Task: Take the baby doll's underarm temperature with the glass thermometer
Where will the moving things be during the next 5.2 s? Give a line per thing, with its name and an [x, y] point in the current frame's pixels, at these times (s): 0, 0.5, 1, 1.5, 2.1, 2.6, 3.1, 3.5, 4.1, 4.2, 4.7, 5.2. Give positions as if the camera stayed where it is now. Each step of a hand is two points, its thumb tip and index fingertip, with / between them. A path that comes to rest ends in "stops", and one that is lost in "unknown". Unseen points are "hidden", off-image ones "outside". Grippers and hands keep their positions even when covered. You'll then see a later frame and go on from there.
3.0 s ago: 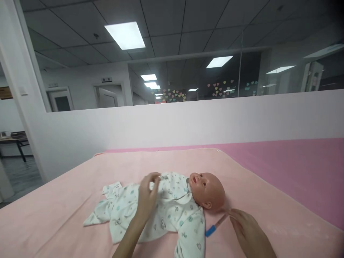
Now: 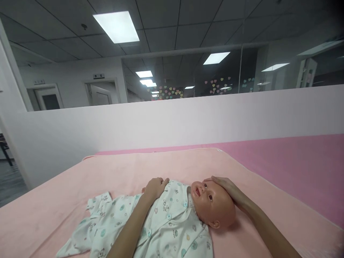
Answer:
right hand: [212, 178]/[204, 181] [217, 174]/[209, 178] [216, 174]/[208, 179] [215, 175]/[207, 181] [217, 173]/[211, 176] [217, 173]/[210, 178] [215, 177]/[207, 180] [215, 176]/[208, 179] [216, 178]/[208, 181] [217, 176]/[209, 179] [218, 176]/[209, 177] [215, 178]/[207, 182]

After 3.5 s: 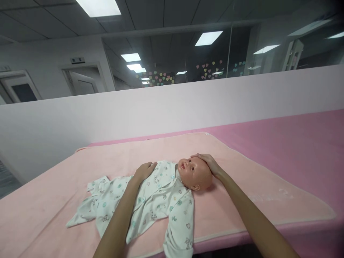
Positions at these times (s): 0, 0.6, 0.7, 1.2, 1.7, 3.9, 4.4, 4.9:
glass thermometer with blue end: hidden hidden hidden hidden hidden [160, 144] [154, 134] [155, 135]
left hand: [157, 162]/[155, 168] [156, 162]/[156, 168] [156, 163]/[156, 167] [156, 164]/[155, 167] [156, 164]/[155, 169] [155, 157]/[157, 155] [175, 176]/[177, 178] [175, 176]/[176, 176]
right hand: [197, 153]/[192, 157] [197, 154]/[191, 158] [198, 153]/[193, 157] [199, 153]/[193, 155] [197, 155]/[191, 159] [173, 138]/[170, 142] [171, 132]/[168, 135] [170, 135]/[167, 133]

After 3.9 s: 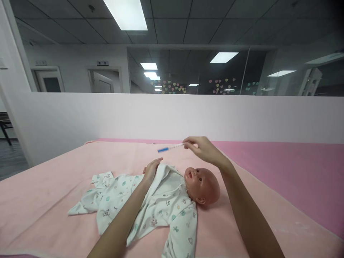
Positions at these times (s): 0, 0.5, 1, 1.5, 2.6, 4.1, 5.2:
glass thermometer with blue end: [172, 147] [169, 136] [169, 138] [170, 138] [170, 138] [171, 135] [187, 151]
left hand: [162, 160]/[164, 159] [181, 183]/[183, 185] stops
right hand: [186, 144]/[182, 147] [186, 137]/[182, 139] [184, 140]/[181, 137] [186, 139]/[182, 136] [185, 140]/[182, 137] [187, 137]/[184, 134] [206, 146]/[204, 157]

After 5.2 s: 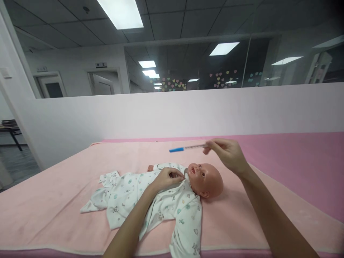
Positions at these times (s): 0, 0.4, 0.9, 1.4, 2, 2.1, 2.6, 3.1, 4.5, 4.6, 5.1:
glass thermometer with blue end: [188, 148] [226, 210] [218, 209] [217, 209] stops
white patterned baby onesie: [154, 199] [154, 199] [154, 199] [147, 195] [149, 198] stops
left hand: [183, 179]/[185, 179] [181, 180]/[184, 178] [182, 178]/[183, 177] [179, 173]/[180, 173] [180, 179]/[182, 176] [179, 179]/[183, 176] [179, 176]/[182, 175] [180, 185]/[184, 179] [180, 181]/[183, 175] stops
right hand: [207, 142]/[206, 152] [242, 203]/[248, 221] [230, 199]/[241, 219] [193, 185]/[190, 185] [183, 181]/[181, 180] [182, 180]/[180, 179] [181, 180]/[179, 177] [181, 181]/[180, 182] [184, 182]/[180, 181] stops

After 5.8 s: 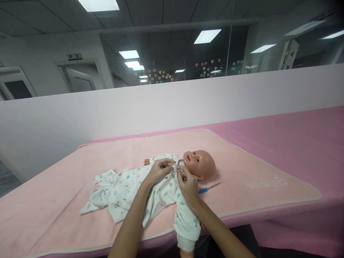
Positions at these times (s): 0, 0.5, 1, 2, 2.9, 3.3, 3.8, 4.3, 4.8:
left hand: [175, 168]/[177, 162] [175, 167]/[177, 164] [166, 179]/[167, 171] [163, 176]/[162, 169] [160, 180]/[163, 173] [143, 189]/[143, 186] [154, 192]/[157, 186] [156, 192]/[156, 189] [153, 190]/[155, 187]
right hand: [180, 171]/[176, 170] [180, 170]/[177, 170] [167, 175]/[166, 170] [165, 172]/[166, 173] [166, 173]/[166, 175] [167, 172]/[167, 175] [157, 185]/[155, 185] [160, 186]/[157, 187] [159, 184]/[156, 184]

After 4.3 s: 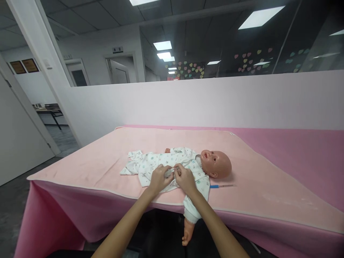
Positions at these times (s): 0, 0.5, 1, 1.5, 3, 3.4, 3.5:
left hand: [172, 173]/[173, 171] [170, 171]/[172, 169] [167, 172]/[172, 169] [169, 171]/[172, 170] [162, 164]/[158, 173] [160, 165]/[159, 169] [159, 165]/[160, 168]

